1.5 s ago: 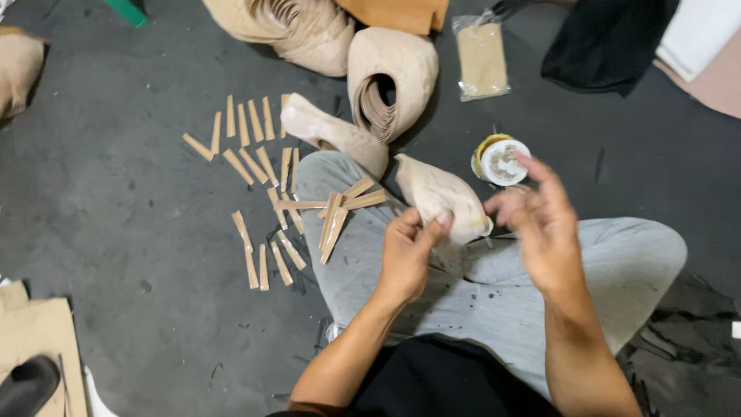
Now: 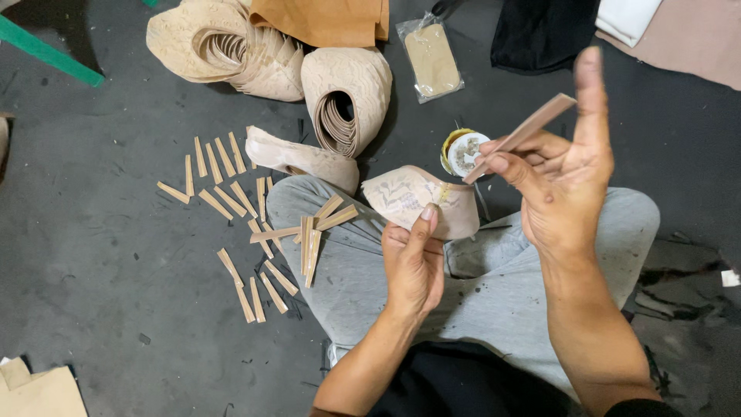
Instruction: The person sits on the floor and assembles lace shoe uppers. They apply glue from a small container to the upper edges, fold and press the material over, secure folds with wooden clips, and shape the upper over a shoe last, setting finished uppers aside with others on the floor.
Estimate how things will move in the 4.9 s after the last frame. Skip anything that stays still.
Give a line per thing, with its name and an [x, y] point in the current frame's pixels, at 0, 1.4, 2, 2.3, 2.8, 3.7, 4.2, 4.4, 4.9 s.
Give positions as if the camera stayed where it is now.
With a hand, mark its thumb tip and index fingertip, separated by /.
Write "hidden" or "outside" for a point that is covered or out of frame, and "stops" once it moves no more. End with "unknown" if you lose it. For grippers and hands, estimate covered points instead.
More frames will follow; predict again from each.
beige lace shoe upper: [421, 200] [418, 201] [415, 201] [414, 203] [413, 205] [399, 204] [390, 193] [389, 189] [388, 177]
tapered tan strip: [521, 137] [464, 136] [456, 142] [455, 146] [453, 153] [450, 157] [445, 145] [442, 135] [445, 133]
left hand: [426, 212]/[427, 198] [426, 212]/[425, 197] [421, 212]/[418, 194] [421, 214]/[418, 196] [419, 218]/[421, 205] [426, 209]/[412, 196] [424, 200]/[410, 183] [425, 197]/[411, 178] [436, 194]/[422, 172]
right hand: [490, 152]/[588, 69] [450, 154]/[511, 65] [443, 160]/[499, 74] [441, 166]/[500, 77] [437, 170]/[500, 89] [435, 176]/[498, 94] [429, 162]/[498, 68] [423, 152]/[494, 50] [434, 157]/[474, 58]

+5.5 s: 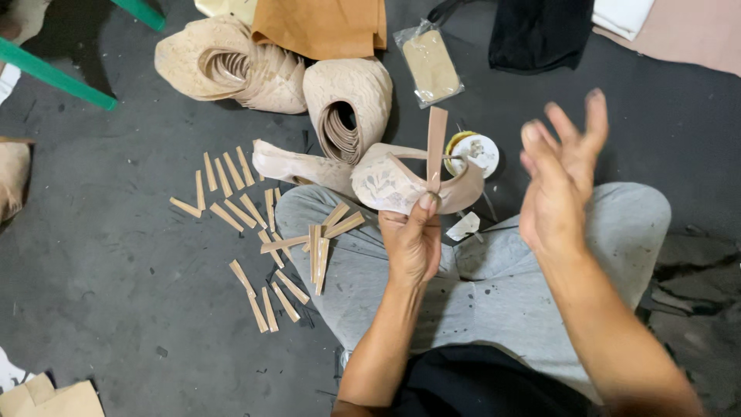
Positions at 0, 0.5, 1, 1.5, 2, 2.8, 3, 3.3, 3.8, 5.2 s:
beige lace shoe upper: [408, 182] [491, 99] [519, 74] [523, 96] [522, 134] [534, 163] [536, 149] [525, 170] [493, 223] [469, 218]
tapered tan strip: [435, 151] [456, 158] [449, 232] [434, 241] [435, 194] [456, 192] [454, 205] [452, 193] [450, 181] hidden
left hand: [428, 200]/[417, 185] [436, 210]/[432, 174] [429, 229]/[432, 184] [416, 224]/[425, 192] [408, 207]/[418, 189] [421, 204]/[420, 180] [420, 211]/[417, 181] [420, 208]/[422, 188] [423, 204]/[427, 191] [403, 208]/[398, 190]
right hand: [525, 131]/[576, 100] [522, 161]/[510, 109] [514, 199]/[509, 184] [493, 227]/[487, 213] [499, 197]/[495, 162] [470, 152]/[466, 130] [472, 158]/[473, 134] [485, 145]/[481, 94] [476, 168]/[472, 107] [437, 192]/[434, 113]

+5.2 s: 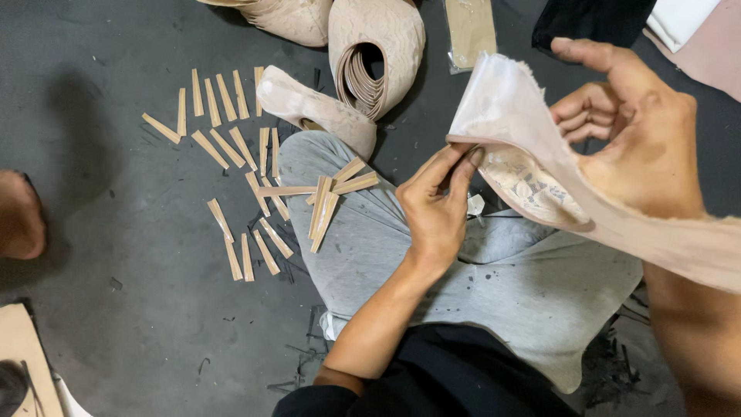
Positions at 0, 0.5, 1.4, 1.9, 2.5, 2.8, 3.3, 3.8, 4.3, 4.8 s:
beige lace shoe upper: [556, 180] [593, 164] [543, 192] [553, 214] [541, 224] [550, 182] [564, 189] [582, 163] [580, 147] [577, 248]
left hand: [472, 159]/[470, 137] [488, 170]/[485, 138] [480, 175]/[474, 154] [482, 176]/[480, 155] [477, 177]/[437, 154] [487, 172]/[489, 161] [494, 173]/[493, 162] [496, 167]/[496, 154] [501, 169]/[501, 155] [470, 171]/[495, 166]
right hand: [529, 143]/[560, 45] [542, 141]/[546, 65] [517, 143]/[520, 55] [507, 148]/[497, 68] [496, 154]/[477, 54] [503, 160]/[485, 65] [519, 158]/[509, 63] [528, 133]/[524, 56] [528, 136]/[530, 53] [544, 154]/[575, 58]

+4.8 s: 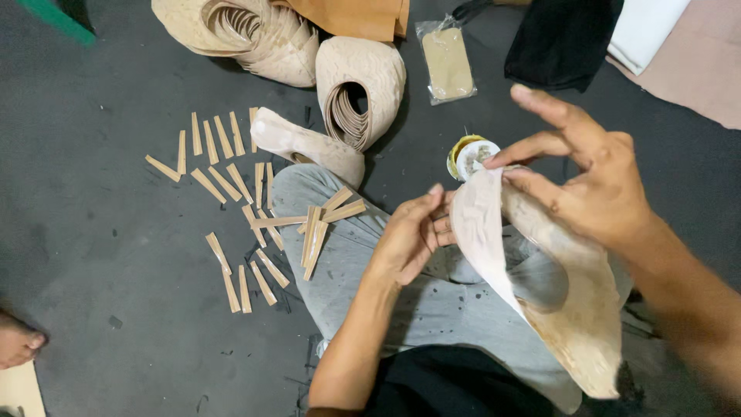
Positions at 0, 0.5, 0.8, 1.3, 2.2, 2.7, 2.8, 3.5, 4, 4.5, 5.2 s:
beige lace shoe upper: [544, 261] [477, 165] [491, 175] [496, 176] [492, 197] [520, 161] [525, 146] [519, 276] [532, 261] [500, 303] [509, 332]
tapered tan strip: hidden [448, 178] [456, 185] [467, 192] [478, 211] [484, 222] hidden hidden hidden hidden hidden
left hand: [443, 194]/[468, 188] [454, 198]/[451, 176] [459, 203]/[457, 181] [466, 209]/[467, 188] [473, 208]/[480, 205] [430, 192]/[462, 221] [440, 207]/[471, 231] [459, 211]/[461, 195] [459, 216]/[463, 208] [476, 216]/[477, 214] [478, 221]/[479, 205]
right hand: [503, 175]/[515, 91] [566, 175]/[578, 119] [548, 186]/[567, 128] [540, 188]/[567, 128] [525, 204]/[551, 139] [551, 196]/[630, 117] [539, 219]/[624, 132] [503, 218]/[523, 125] [486, 201]/[480, 116] [487, 196]/[463, 130] [497, 191]/[477, 114]

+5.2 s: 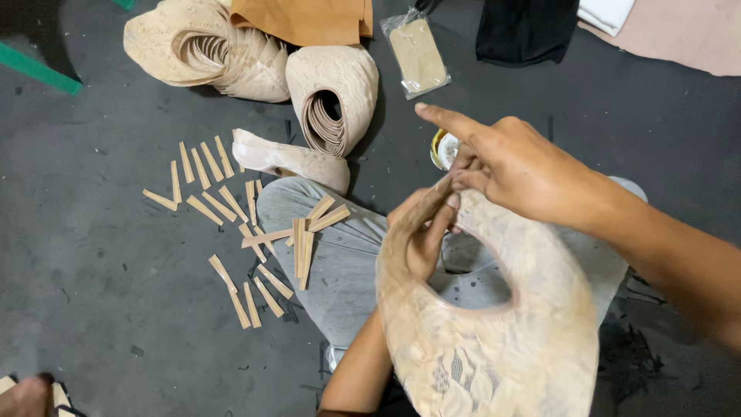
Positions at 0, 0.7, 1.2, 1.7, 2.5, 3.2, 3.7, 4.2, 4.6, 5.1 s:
beige lace shoe upper: [492, 315] [466, 170] [482, 183] [477, 195] [477, 165] [483, 175] [481, 244] [455, 287] [470, 284] [607, 166]
tapered tan strip: hidden [435, 167] hidden hidden [461, 131] [472, 148] [476, 165] [480, 180] [485, 185] [472, 192]
left hand: [452, 207]/[452, 191] [444, 189]/[452, 182] [450, 190]/[455, 201] [454, 161]/[464, 168] [446, 203]/[446, 164] [415, 203]/[419, 161] [449, 184]/[449, 166] [447, 193]/[450, 196] [440, 194]/[451, 214] [450, 202]/[462, 180]
right hand: [460, 175]/[424, 101] [535, 170]/[595, 94] [509, 204]/[556, 128] [513, 198]/[551, 139] [501, 180]/[535, 123] [519, 188]/[555, 117] [556, 183]/[530, 138] [547, 183]/[557, 130] [514, 205]/[529, 141] [501, 210]/[510, 148]

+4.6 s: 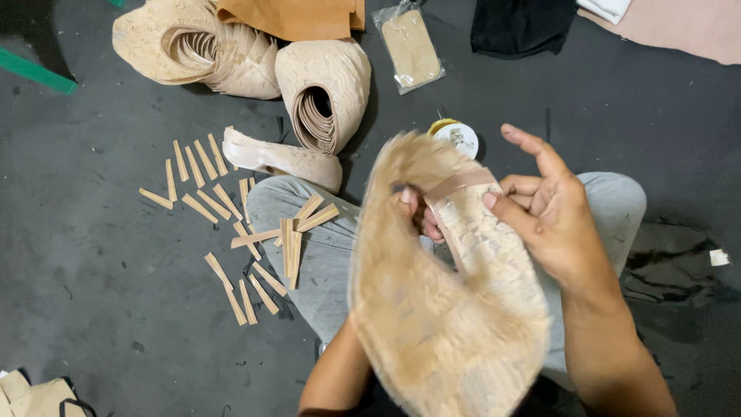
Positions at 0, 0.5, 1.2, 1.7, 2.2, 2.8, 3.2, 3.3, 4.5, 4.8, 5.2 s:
beige lace shoe upper: [446, 284] [585, 162] [437, 176] [415, 197] [420, 194] [428, 202] [427, 193] [430, 191] [437, 199] stops
tapered tan strip: [461, 183] [450, 189] [438, 153] [462, 189] [479, 184] [486, 182] [476, 191] [478, 198] [472, 221] [471, 226] hidden
left hand: [416, 193]/[429, 212] [427, 200]/[441, 177] [415, 192]/[416, 165] [436, 220]/[424, 189] [445, 218]/[433, 188] [441, 221]/[432, 192] [434, 220]/[429, 189] [434, 220]/[430, 189] [434, 226]/[437, 199] stops
right hand: [489, 203]/[506, 137] [478, 208]/[490, 143] [491, 212]/[471, 213] [464, 208]/[524, 182] [484, 190]/[570, 152] [500, 171]/[570, 139] [499, 188]/[549, 129] [495, 194]/[532, 127] [482, 222]/[493, 140] [481, 223]/[502, 137] [476, 224]/[513, 131]

